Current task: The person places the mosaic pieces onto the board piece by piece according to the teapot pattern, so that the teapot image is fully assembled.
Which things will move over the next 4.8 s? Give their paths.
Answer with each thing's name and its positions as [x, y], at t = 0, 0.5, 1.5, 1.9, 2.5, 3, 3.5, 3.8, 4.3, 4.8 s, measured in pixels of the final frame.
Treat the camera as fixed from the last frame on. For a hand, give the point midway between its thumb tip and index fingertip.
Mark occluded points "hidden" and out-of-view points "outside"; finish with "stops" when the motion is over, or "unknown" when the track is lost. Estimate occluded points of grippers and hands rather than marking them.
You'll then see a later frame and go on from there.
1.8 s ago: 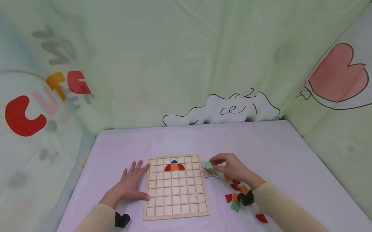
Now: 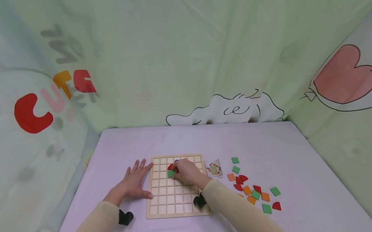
green square tile: [235, 160] [235, 160] [235, 160] [235, 160] [235, 160] [236, 160] [236, 160] [236, 158] [225, 159] [206, 163]
right hand: [181, 174] [181, 174] [204, 161] [234, 153] [246, 159] [245, 161] [245, 160] [246, 159] [234, 160] [216, 164]

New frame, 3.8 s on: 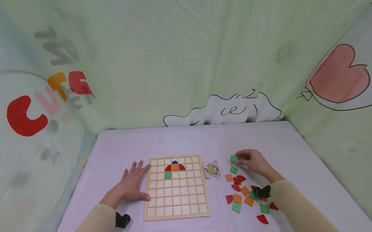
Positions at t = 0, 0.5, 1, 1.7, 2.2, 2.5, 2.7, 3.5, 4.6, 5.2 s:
green square tile: [234, 159] [222, 159] [203, 164] [182, 171] [177, 174] stops
right hand: [243, 159] [232, 160] [213, 165] [192, 172] [187, 176] [186, 175] [185, 176] [185, 176] [185, 175] [201, 162]

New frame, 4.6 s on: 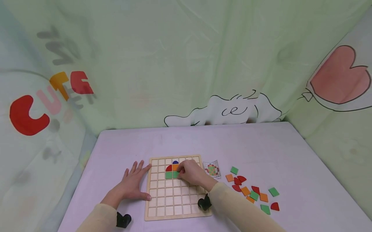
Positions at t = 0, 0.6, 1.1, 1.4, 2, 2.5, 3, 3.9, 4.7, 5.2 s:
green square tile: [234, 170] [234, 170] [234, 170] [234, 170] [234, 170] [235, 168] [235, 168] [231, 166] [209, 165] [194, 168]
right hand: [186, 175] [201, 162] [233, 158] [243, 162] [243, 170] [243, 169] [244, 169] [241, 166] [219, 166] [204, 168]

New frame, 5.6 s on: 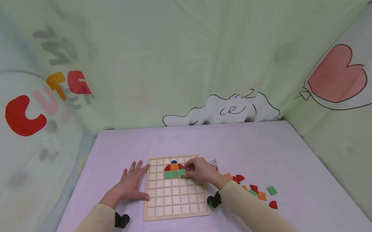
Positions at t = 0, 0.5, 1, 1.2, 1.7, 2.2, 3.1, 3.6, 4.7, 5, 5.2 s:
right hand: [193, 172] [192, 174] [192, 175] [192, 175] [192, 175] [193, 174] [223, 164] [249, 167] [247, 178] stops

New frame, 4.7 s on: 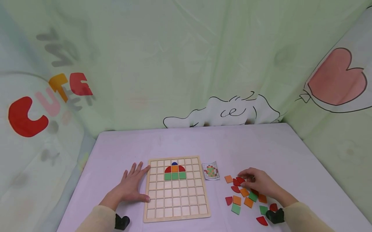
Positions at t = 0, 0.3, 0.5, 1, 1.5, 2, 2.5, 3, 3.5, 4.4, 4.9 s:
green square tile: [253, 197] [253, 197] [253, 197] [253, 197] [253, 197] [253, 197] [254, 197] [253, 195] [251, 192] [209, 179] [186, 184]
right hand: [247, 180] [247, 180] [246, 181] [239, 180] [238, 179] [255, 193] [262, 198] [262, 196] [260, 193] [219, 180] [196, 185]

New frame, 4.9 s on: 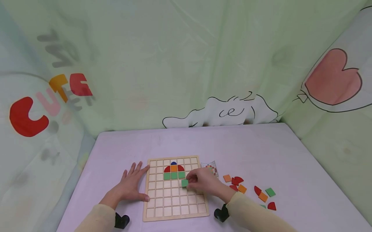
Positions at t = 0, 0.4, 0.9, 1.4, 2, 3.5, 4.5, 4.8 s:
green square tile: [185, 183] [178, 183] [175, 183] stops
right hand: [195, 184] [188, 184] [185, 183] [185, 184] [185, 183] [260, 177] [279, 192] [279, 191]

